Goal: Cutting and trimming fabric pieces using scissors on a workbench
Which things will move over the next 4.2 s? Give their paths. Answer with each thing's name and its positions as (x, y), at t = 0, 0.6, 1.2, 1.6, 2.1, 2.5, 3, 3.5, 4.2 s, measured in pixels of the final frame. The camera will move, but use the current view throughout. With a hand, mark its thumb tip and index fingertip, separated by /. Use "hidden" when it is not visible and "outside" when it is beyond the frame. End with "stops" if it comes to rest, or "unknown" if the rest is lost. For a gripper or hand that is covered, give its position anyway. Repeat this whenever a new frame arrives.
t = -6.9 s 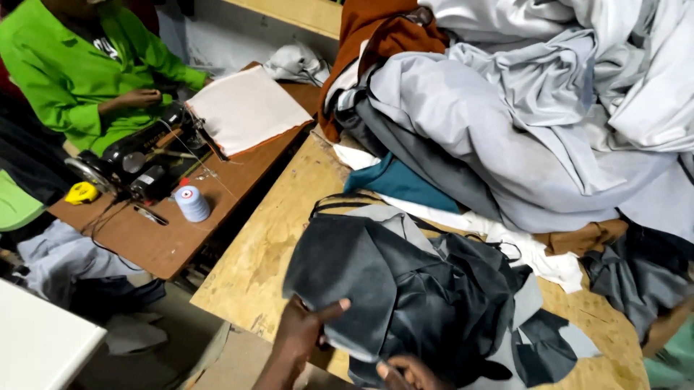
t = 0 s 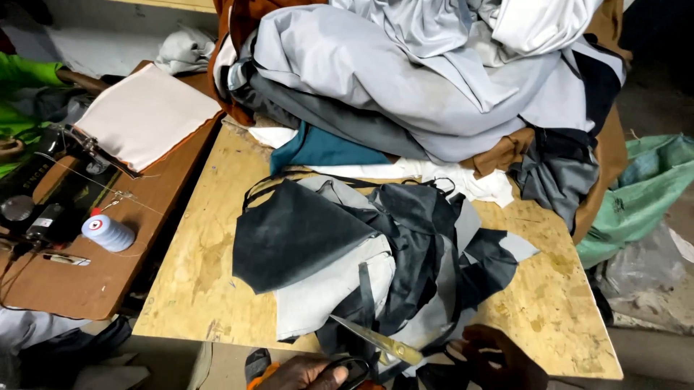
tailor's scissors with black handles: (396, 350) (393, 368) (497, 337) (481, 343) (496, 361) (465, 332) (431, 320) (442, 337) (492, 290)
left hand: (346, 361)/(358, 373) (352, 345)/outside (350, 331)/(345, 354) (361, 295)/(348, 304) (344, 293)/(334, 296) (284, 307)/(271, 294) (354, 338)/(363, 324) (327, 261)/(324, 275) (276, 235)/(279, 218)
right hand: (466, 340)/(466, 333) (393, 377)/(387, 346) (486, 339)/(460, 342) (473, 353)/(453, 353) (491, 366)/(472, 363) (456, 366)/(456, 354) (394, 337)/(405, 336) (410, 355)/(419, 348) (439, 303)/(459, 298)

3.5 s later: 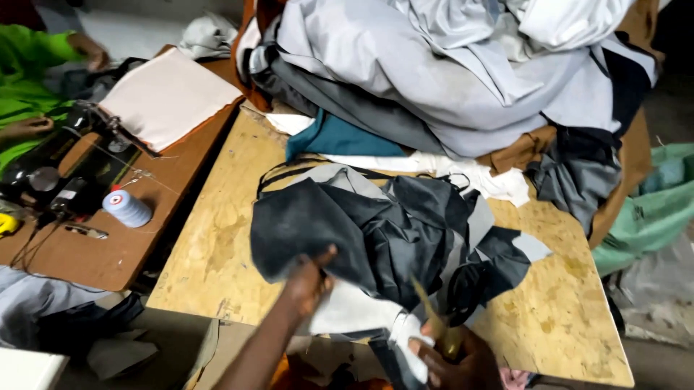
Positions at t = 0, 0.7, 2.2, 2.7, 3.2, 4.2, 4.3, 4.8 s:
dark grey fabric with light grey backing: (374, 249) (375, 239) (365, 254) (353, 246) (360, 233) (343, 221) stops
tailor's scissors with black handles: (447, 325) (500, 279) (398, 349) hidden hidden (387, 237) (392, 241) (398, 240)
left hand: (335, 246)/(331, 259) (288, 212)/(291, 197) (359, 281)/(349, 298) (348, 278)/(340, 299) (351, 252)/(344, 257) (327, 237)/(304, 229) (329, 237)/(334, 238) (331, 213)/(334, 229)
right hand: (413, 341)/(423, 335) (445, 289)/(466, 286) (377, 388)/(395, 381) unknown

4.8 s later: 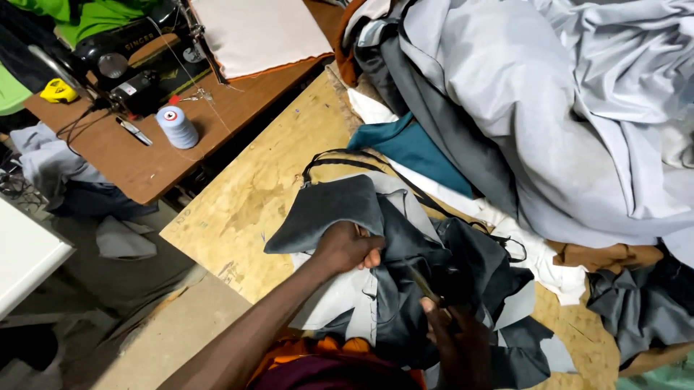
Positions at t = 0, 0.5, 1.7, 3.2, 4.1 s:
tailor's scissors with black handles: (436, 300) (404, 295) (394, 287) (397, 283) (403, 287)
left hand: (383, 243)/(379, 262) (388, 251)/(365, 269) (385, 255)/(355, 275) (378, 251)/(349, 268) (377, 250)/(348, 267)
right hand: (428, 306)/(431, 321) (423, 307)/(399, 279) (415, 294)/(382, 271) (402, 287)/(381, 268) (416, 296)/(393, 268)

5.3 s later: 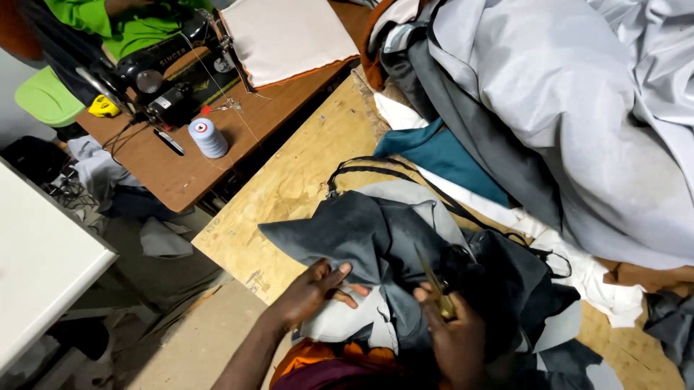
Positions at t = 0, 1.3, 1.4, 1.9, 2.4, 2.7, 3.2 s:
tailor's scissors with black handles: (445, 298) (445, 308) (450, 310) (412, 292) (424, 299) (428, 299) (436, 301)
left hand: (351, 265)/(332, 277) (377, 266)/(350, 296) (379, 265)/(346, 291) (385, 256)/(362, 281) (393, 285)/(385, 285) (399, 299)/(397, 292) (392, 282)/(386, 284)
right hand: (420, 296)/(423, 300) (423, 303)/(427, 299) (433, 304)/(434, 300) (379, 295)/(404, 286) (405, 296)/(408, 285) (409, 295)/(411, 283) (407, 298)/(421, 289)

